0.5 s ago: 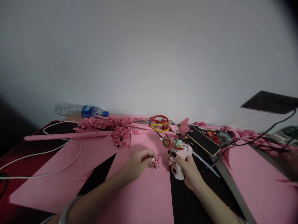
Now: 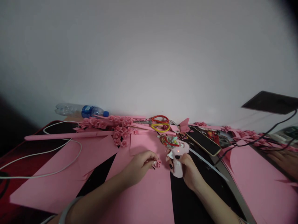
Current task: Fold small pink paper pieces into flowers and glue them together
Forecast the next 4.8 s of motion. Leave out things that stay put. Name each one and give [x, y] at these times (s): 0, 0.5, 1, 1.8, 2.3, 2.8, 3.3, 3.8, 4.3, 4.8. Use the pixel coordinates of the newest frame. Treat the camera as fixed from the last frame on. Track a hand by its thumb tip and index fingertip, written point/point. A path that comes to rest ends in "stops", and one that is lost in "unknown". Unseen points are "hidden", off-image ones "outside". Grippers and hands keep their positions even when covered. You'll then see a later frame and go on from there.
decorated pink hot glue gun: [177, 151] [177, 153] [175, 154] [173, 155] [176, 151] [172, 148] [168, 148] stops
long translucent glue stick: [208, 164] [210, 166] [211, 170] [210, 169] [212, 168] [205, 169] [202, 167] [211, 158] [215, 160] [212, 158]
small pink paper flower: [156, 163] [159, 163] [161, 164] [161, 167] [159, 167] [166, 183] [174, 185] stops
left hand: [153, 162]/[157, 164] [153, 160]/[158, 164] [154, 163]/[159, 164] [156, 166]/[160, 168] [155, 166]/[160, 168] [166, 176]/[166, 181] [170, 178]/[172, 181] [169, 179]/[172, 180] [168, 181]/[173, 182] [168, 181]/[173, 183]
right hand: [175, 157]/[169, 155] [172, 159]/[168, 158] [166, 168]/[164, 162] [165, 168]/[165, 163] [168, 160]/[169, 160] [170, 156]/[165, 154] [166, 159]/[163, 156] [186, 147]/[187, 157] [188, 148]/[186, 159] [187, 148]/[187, 161]

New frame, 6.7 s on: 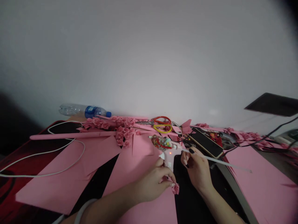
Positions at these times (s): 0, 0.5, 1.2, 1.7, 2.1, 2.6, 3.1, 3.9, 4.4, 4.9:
decorated pink hot glue gun: [168, 149] [166, 146] [167, 149] [167, 150] [167, 151] [168, 151] [164, 149] [165, 150] [169, 154] [180, 152]
long translucent glue stick: [216, 161] [218, 161] [210, 157] [207, 155] [213, 159] [206, 156] [210, 157] [204, 154] [198, 166] [213, 163]
small pink paper flower: [176, 188] [175, 185] [173, 186] [173, 187] [173, 189] [174, 189] [173, 187] [173, 188] [174, 195] [169, 187]
left hand: [172, 184]/[175, 186] [171, 180]/[174, 181] [169, 180]/[173, 183] [168, 181]/[174, 185] [169, 183]/[174, 187] [170, 183]/[175, 186] [168, 181]/[172, 184] [168, 183]/[173, 187] [170, 189]/[176, 197] [167, 182]/[171, 187]
right hand: [189, 150]/[189, 160] [190, 150]/[193, 156] [188, 150]/[188, 160] [187, 149]/[186, 160] [187, 150]/[186, 162] [188, 149]/[185, 156] [188, 150]/[192, 156] [189, 150]/[188, 152] [168, 169]/[164, 162] [173, 159]/[171, 161]

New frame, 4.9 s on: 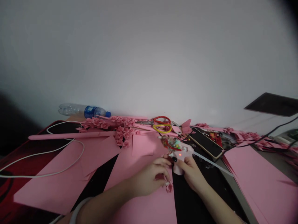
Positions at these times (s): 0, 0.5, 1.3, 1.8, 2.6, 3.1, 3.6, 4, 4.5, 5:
decorated pink hot glue gun: [180, 152] [185, 148] [180, 151] [179, 150] [183, 153] [182, 151] [180, 149] [177, 148] [184, 152] [184, 151]
long translucent glue stick: [213, 163] [222, 169] [225, 178] [227, 181] [201, 166] [198, 164] [196, 162] [199, 166] [219, 182] [225, 185]
small pink paper flower: [169, 187] [154, 153] [147, 144] [144, 140] [156, 157] [154, 154] [148, 152] [148, 154] [132, 134] [123, 133]
left hand: [167, 182]/[170, 187] [150, 152]/[154, 152] [147, 143]/[147, 143] [145, 138]/[142, 138] [152, 157]/[156, 150] [150, 155]/[154, 152] [145, 152]/[147, 144] [146, 153]/[149, 145] [130, 134]/[127, 128] [119, 133]/[121, 128]
right hand: [173, 158]/[171, 161] [177, 154]/[175, 157] [174, 159]/[176, 163] [176, 158]/[176, 162] [178, 158]/[175, 153] unknown

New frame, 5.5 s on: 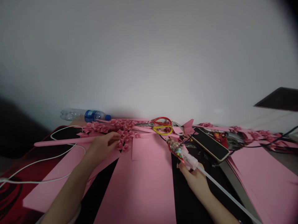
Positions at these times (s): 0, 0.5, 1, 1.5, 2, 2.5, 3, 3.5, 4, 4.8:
decorated pink hot glue gun: [184, 156] [183, 155] [180, 156] [173, 163] [175, 162] [178, 162] [179, 163] [178, 163] [178, 163] [181, 164]
long translucent glue stick: [228, 195] [230, 197] [226, 196] [181, 202] [183, 202] [187, 202] [188, 204] [187, 206] [188, 209] [190, 220]
small pink paper square: [143, 149] [143, 149] [143, 149] [143, 149] [143, 149] [143, 149] [145, 150] [146, 151] [148, 155] [152, 162]
left hand: [117, 140]/[120, 137] [117, 140]/[120, 141] [117, 137]/[119, 135] [137, 152]/[141, 149] [141, 159]/[147, 154] [141, 157]/[148, 157] stops
right hand: [180, 162]/[178, 163] [180, 162]/[178, 163] [179, 162]/[174, 158] [184, 168]/[173, 156] [189, 170]/[176, 158] [193, 169]/[181, 157] [195, 173]/[182, 159] [190, 169]/[181, 152] [188, 158]/[185, 158] [151, 167]/[151, 176]

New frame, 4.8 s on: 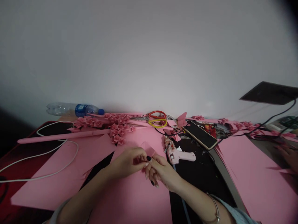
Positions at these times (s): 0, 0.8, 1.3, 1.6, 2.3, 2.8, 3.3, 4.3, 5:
small pink paper square: [148, 154] [149, 162] [149, 166] [150, 165] [145, 153] [149, 157] [147, 159] [146, 169] [144, 176]
small pink paper square: hidden hidden hidden hidden hidden [132, 152] [139, 148] [137, 147] [137, 147]
left hand: [145, 162]/[144, 164] [150, 171]/[145, 169] [153, 174]/[152, 170] [152, 171]/[151, 169] [137, 159]/[136, 162] [144, 174]/[145, 182] [134, 153]/[142, 142] [149, 167]/[140, 172] [150, 171]/[139, 178]
right hand: [147, 157]/[147, 166] [147, 164]/[148, 171] [147, 170]/[147, 173] [149, 165]/[147, 174] [156, 156]/[153, 174] [153, 158]/[154, 159] [155, 157]/[153, 155] [150, 161]/[150, 154] [147, 166]/[152, 171]

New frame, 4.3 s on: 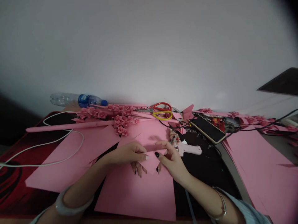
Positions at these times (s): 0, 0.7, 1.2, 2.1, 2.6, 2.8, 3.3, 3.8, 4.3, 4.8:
small pink paper square: [151, 161] [149, 167] [148, 158] [153, 158] [156, 152] [157, 150] [158, 152] [155, 149] [153, 146] [155, 146]
left hand: [154, 159]/[144, 163] [155, 163]/[144, 169] [144, 149]/[133, 160] [151, 165]/[159, 153] [152, 148]/[146, 162] [155, 147]/[152, 167] [163, 160]/[162, 174] [156, 145]/[154, 150] [154, 144]/[155, 149] [155, 145]/[154, 146]
right hand: [155, 153]/[155, 146] [151, 158]/[157, 163] [158, 149]/[164, 159] [163, 144]/[168, 155] [159, 148]/[159, 149] [159, 147]/[159, 149] [160, 147]/[160, 155] [165, 150]/[158, 136] [162, 151]/[160, 136] [167, 151]/[155, 142]

